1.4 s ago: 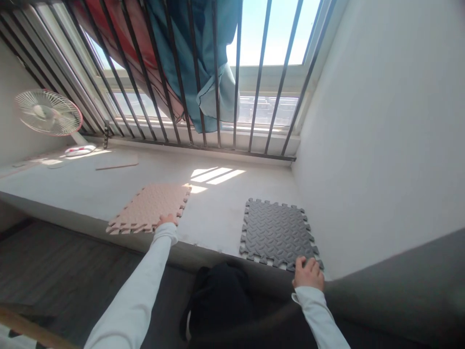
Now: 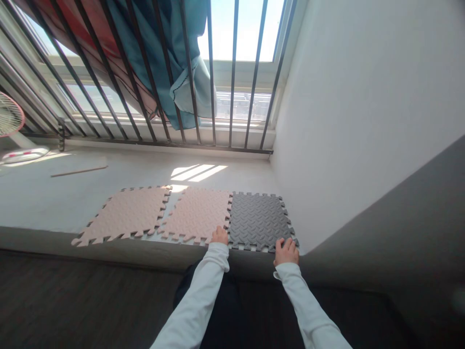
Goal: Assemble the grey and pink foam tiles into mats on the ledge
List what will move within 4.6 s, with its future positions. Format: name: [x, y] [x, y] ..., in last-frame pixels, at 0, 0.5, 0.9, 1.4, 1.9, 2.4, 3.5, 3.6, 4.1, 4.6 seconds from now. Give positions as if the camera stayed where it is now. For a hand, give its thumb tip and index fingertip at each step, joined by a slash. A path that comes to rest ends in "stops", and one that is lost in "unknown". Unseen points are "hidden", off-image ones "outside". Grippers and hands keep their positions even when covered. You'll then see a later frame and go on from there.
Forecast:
left hand: [222, 235]/[224, 234] [225, 239]/[225, 233] [226, 241]/[226, 235] [226, 241]/[226, 235] [226, 242]/[227, 236] [225, 242]/[226, 236] [225, 243]/[227, 237] [225, 243]/[227, 237] [233, 238]/[232, 225] [233, 238]/[230, 224]

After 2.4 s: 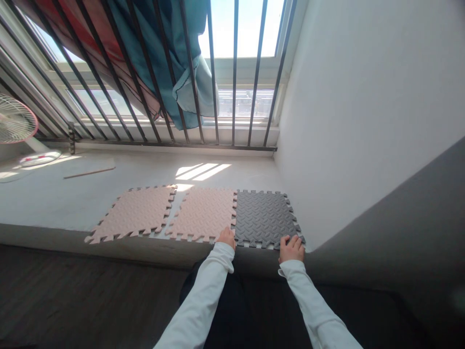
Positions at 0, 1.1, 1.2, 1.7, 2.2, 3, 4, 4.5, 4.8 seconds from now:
left hand: [230, 240]/[231, 233] [231, 240]/[232, 235] [231, 240]/[232, 235] [238, 236]/[237, 222] [238, 235]/[235, 222] [238, 235]/[235, 222] [237, 223]/[235, 215] [237, 223]/[235, 216] [238, 220]/[237, 211]

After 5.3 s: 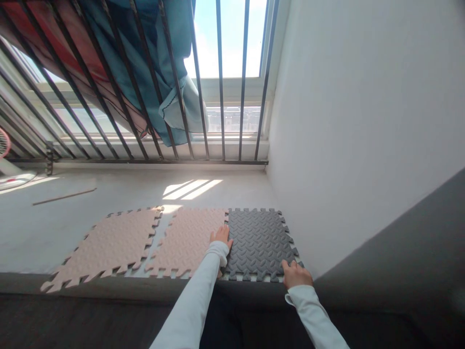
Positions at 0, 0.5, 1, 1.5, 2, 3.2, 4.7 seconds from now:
pink foam tile: [110, 244] [110, 244] [110, 244] [110, 244] [110, 244] [113, 240] [243, 205]
left hand: [230, 240]/[230, 227] [231, 231]/[229, 219] [231, 228]/[228, 218] [233, 223]/[229, 214] [229, 228]/[227, 215] [144, 250]/[148, 245] [240, 224]/[228, 213]
right hand: [289, 270]/[285, 263] [283, 259]/[280, 252] [276, 251]/[275, 240] [276, 251]/[274, 241] [275, 251]/[274, 241] [275, 248]/[274, 239] [272, 252]/[273, 241]

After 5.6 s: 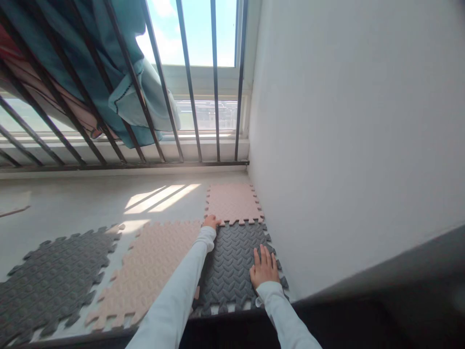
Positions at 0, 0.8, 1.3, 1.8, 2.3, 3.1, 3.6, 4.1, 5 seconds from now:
left hand: [219, 222]/[219, 222] [216, 222]/[218, 217] [217, 219]/[219, 217] [218, 219]/[220, 216] [229, 228]/[226, 216] [240, 228]/[238, 217] [251, 229]/[248, 217] [260, 230]/[258, 217] [219, 224]/[213, 217]

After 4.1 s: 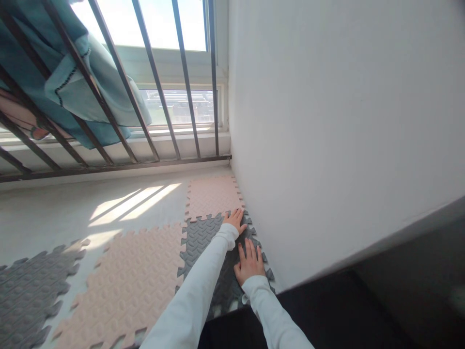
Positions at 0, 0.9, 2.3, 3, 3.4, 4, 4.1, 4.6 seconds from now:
grey foam tile: [29, 299] [29, 299] outside [140, 200] [146, 201] [148, 205] [148, 205] [152, 205]
left hand: [245, 224]/[243, 211] [203, 224]/[196, 217] [31, 303]/[31, 296] [177, 206]/[178, 204] [178, 204]/[179, 204] [183, 212]/[184, 212] [183, 214]/[184, 214] [185, 221]/[187, 221]

